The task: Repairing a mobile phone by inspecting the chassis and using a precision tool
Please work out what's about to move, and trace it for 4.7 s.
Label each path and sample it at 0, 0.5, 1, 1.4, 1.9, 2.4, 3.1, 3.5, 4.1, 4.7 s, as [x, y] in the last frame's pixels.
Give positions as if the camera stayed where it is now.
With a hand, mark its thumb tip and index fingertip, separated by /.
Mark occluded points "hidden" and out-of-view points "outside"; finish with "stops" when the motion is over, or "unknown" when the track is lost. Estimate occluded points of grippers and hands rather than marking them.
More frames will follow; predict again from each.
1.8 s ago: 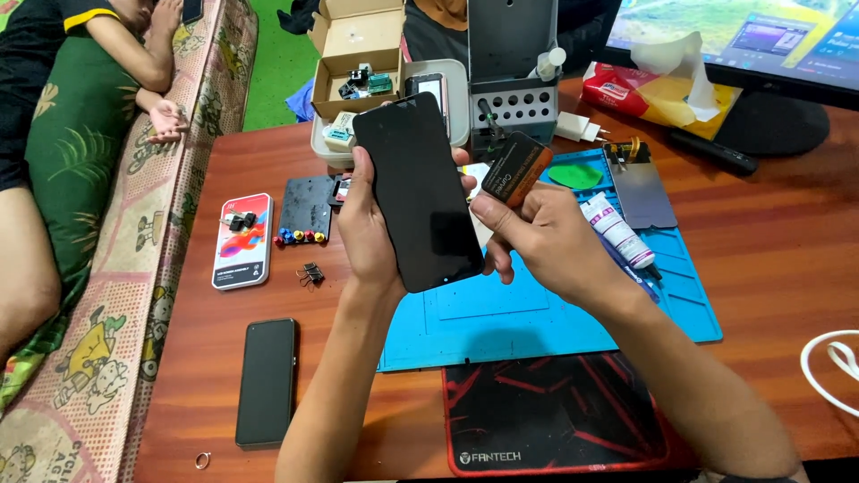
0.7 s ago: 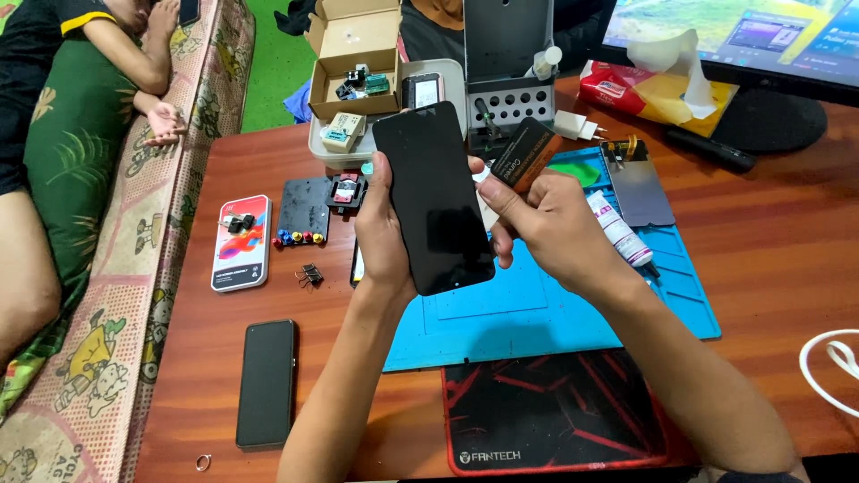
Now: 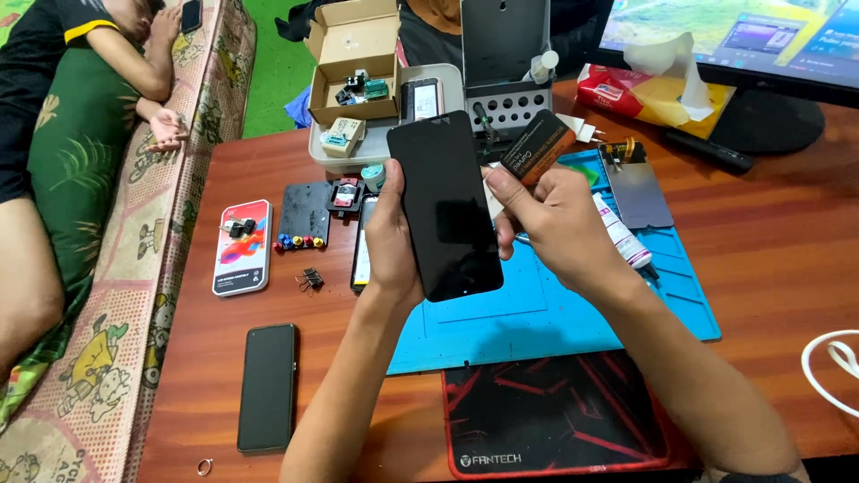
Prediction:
black phone screen panel: [446, 207] [426, 203] [420, 201] [444, 208] [432, 207] [410, 198] [436, 207] [446, 207] [450, 215] [456, 218]
phone chassis: [446, 208] [426, 204] [420, 202] [445, 209] [432, 208] [410, 199] [436, 208] [446, 209] [451, 217] [456, 220]
black and orange pry card: [529, 156] [517, 173] [512, 172] [531, 154] [527, 165] [522, 187] [536, 172] [540, 168] [550, 160] [560, 155]
left hand: [401, 162]/[461, 150] [367, 156]/[439, 150] [360, 154]/[432, 145] [388, 160]/[442, 146] [380, 163]/[446, 147] [347, 157]/[412, 137] [386, 163]/[442, 146] [388, 166]/[427, 150] [396, 160]/[451, 157] [404, 164]/[451, 152]
right hand: [488, 173]/[483, 190] [475, 202]/[476, 225] [471, 200]/[471, 225] [487, 171]/[485, 202] [469, 179]/[473, 199] [464, 209]/[473, 230] [486, 178]/[486, 216] [493, 167]/[494, 207] [499, 162]/[496, 201] [507, 157]/[501, 196]

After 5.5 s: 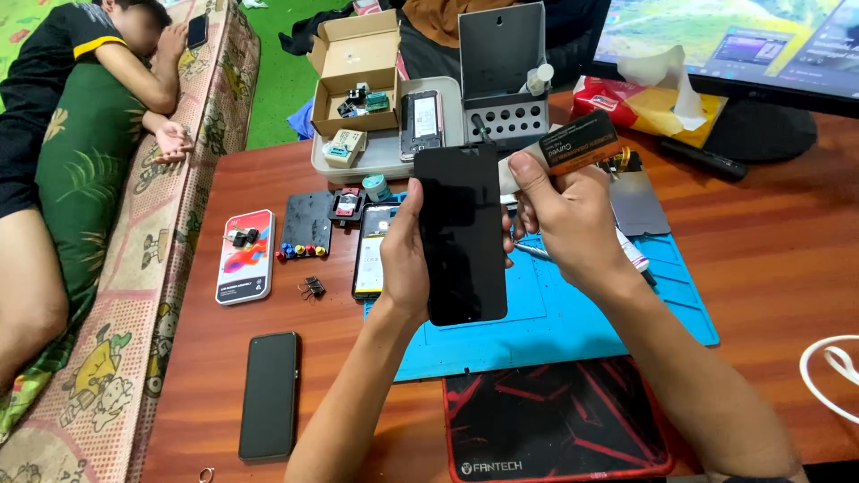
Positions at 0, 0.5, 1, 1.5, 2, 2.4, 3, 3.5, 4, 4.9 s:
black phone screen panel: [460, 235] [460, 237] [459, 239] [464, 241] [468, 244] [466, 245] [463, 245] [460, 249] [459, 253] [453, 261]
phone chassis: [460, 236] [460, 239] [459, 240] [464, 243] [468, 245] [466, 247] [463, 246] [460, 250] [459, 254] [453, 262]
black and orange pry card: [564, 149] [565, 145] [571, 139] [568, 134] [572, 125] [569, 119] [570, 118] [562, 123] [543, 128] [504, 162]
left hand: [430, 183]/[498, 188] [431, 177]/[500, 194] [419, 181]/[477, 196] [434, 178]/[505, 199] [448, 177]/[513, 200] [446, 175]/[515, 211] [444, 178]/[510, 204] [442, 182]/[513, 219] [443, 187]/[510, 230] [441, 192]/[507, 246]
right hand: [510, 157]/[507, 202] [511, 156]/[513, 204] [514, 153]/[523, 207] [510, 160]/[517, 201] [520, 158]/[517, 187] [524, 159]/[517, 184] [520, 160]/[522, 205] [532, 169]/[520, 186] [523, 168]/[511, 169] [517, 180]/[517, 199]

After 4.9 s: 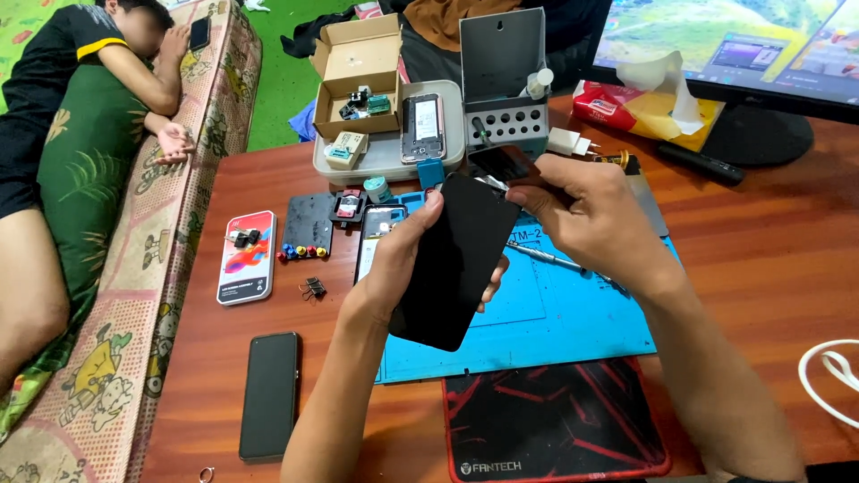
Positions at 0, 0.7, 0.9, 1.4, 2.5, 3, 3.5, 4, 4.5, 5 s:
black phone screen panel: [454, 262] [410, 223] [383, 216] [384, 213] [414, 201] [414, 205] [421, 208] [426, 210] stops
phone chassis: [454, 263] [410, 225] [383, 217] [384, 214] [409, 205] [409, 209] [416, 211] [419, 217] stops
black and orange pry card: [505, 165] [563, 118] [517, 200] [564, 178] [557, 199] stops
left hand: [442, 193]/[507, 247] [383, 168]/[445, 181] [341, 158]/[409, 178] [334, 157]/[405, 172] [383, 173]/[373, 137] [387, 174]/[377, 137] [390, 175]/[383, 139] [386, 182]/[379, 145] [390, 178]/[380, 142] [391, 177]/[394, 141]
right hand: [517, 183]/[517, 201] [561, 165]/[564, 185] [547, 220]/[551, 236] [585, 207]/[590, 210] [452, 285]/[443, 203] [446, 293]/[439, 221] [450, 296]/[443, 218] [457, 295]/[441, 219] [460, 289]/[441, 211] [459, 298]/[452, 211]

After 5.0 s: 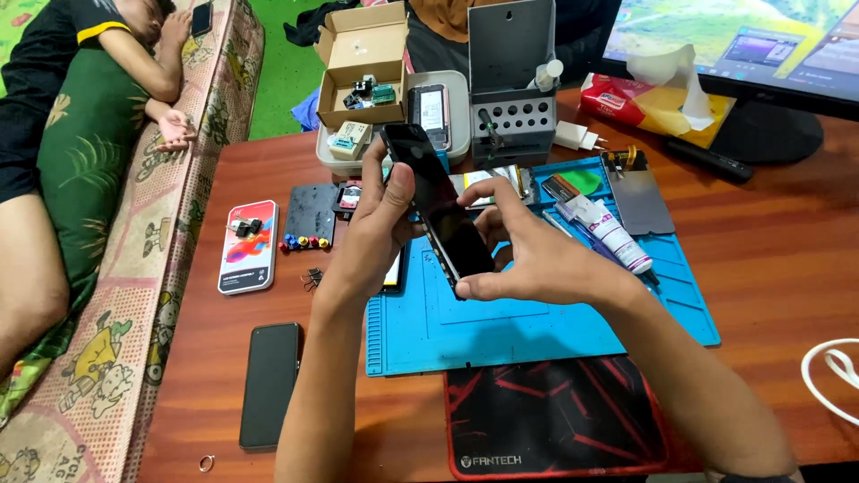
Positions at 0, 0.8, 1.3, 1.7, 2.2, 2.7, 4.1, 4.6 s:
black phone screen panel: [438, 205] [439, 200] [439, 199] [441, 197] [441, 209] [484, 236] [488, 240] [497, 236]
phone chassis: [425, 215] [425, 208] [427, 208] [430, 207] [435, 215] [475, 245] [477, 252] [480, 254]
left hand: [399, 168]/[402, 131] [394, 167]/[400, 130] [395, 166]/[396, 130] [397, 163]/[399, 133] [412, 185]/[437, 175] [461, 209]/[452, 183] [461, 219]/[451, 199] [469, 213]/[457, 194]
right hand: [466, 292]/[459, 204] [457, 288]/[453, 198] [473, 278]/[459, 199] [469, 266]/[460, 199] [447, 260]/[457, 209] [486, 281]/[487, 222] [506, 270]/[497, 237] [518, 259]/[511, 234]

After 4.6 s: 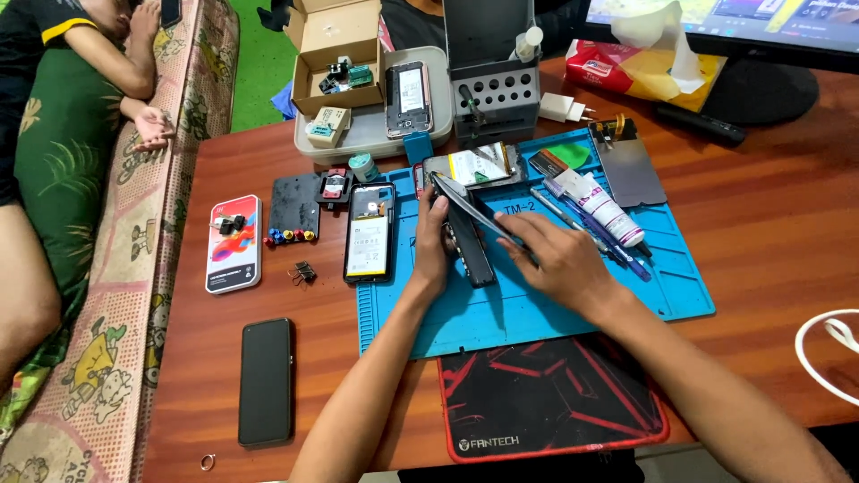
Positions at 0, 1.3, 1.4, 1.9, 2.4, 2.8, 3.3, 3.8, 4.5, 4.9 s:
black phone screen panel: [481, 217] [473, 230] [472, 230] [494, 244] [507, 254] [523, 270] [509, 270] [506, 267] stops
phone chassis: [464, 237] [457, 250] [455, 249] [477, 255] [481, 254] [497, 256] [484, 261] [482, 264] [476, 263] [474, 265]
left hand: [449, 196]/[439, 177] [429, 212]/[426, 173] [438, 214]/[434, 176] [469, 232]/[471, 181] [489, 241]/[443, 196] [521, 262]/[419, 196] [506, 272]/[473, 203] [503, 275]/[468, 210] [498, 275]/[450, 222] [493, 263]/[452, 206]
right hand: [503, 240]/[494, 215] [481, 293]/[484, 229] [478, 293]/[482, 231] [481, 296]/[504, 215] [499, 289]/[497, 221] [515, 302]/[495, 232] [496, 304]/[490, 238] [496, 307]/[485, 250] [492, 309]/[478, 248] [497, 299]/[482, 242]

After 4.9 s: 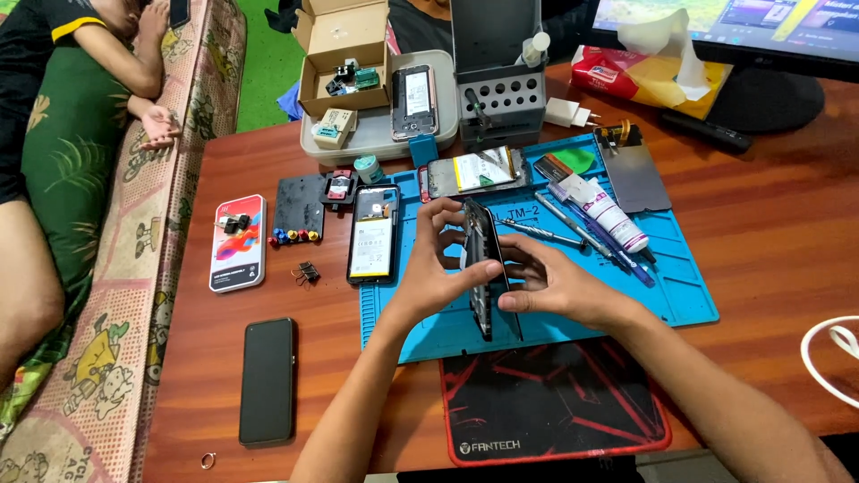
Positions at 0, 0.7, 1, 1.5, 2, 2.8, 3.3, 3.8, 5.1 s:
black phone screen panel: [503, 268] [509, 257] [514, 244] [530, 223] [535, 224] [356, 251] [367, 226] [367, 240] [363, 249]
phone chassis: [478, 268] [473, 260] [467, 248] [427, 237] [490, 270] [491, 256] [494, 259] [495, 257] [482, 265]
left hand: [496, 266]/[456, 210] [476, 252]/[450, 194] [463, 235]/[428, 186] [390, 206]/[391, 189] [485, 225]/[486, 219] [464, 215]/[513, 225] [454, 214]/[506, 227] [456, 210]/[513, 224] [479, 226]/[519, 218]
right hand: [499, 303]/[485, 246] [503, 289]/[496, 225] [505, 286]/[505, 216] [505, 269]/[555, 177] [514, 246]/[551, 184] [360, 247]/[381, 221] [369, 228]/[382, 192] [378, 239]/[380, 215] [374, 221]/[373, 205]

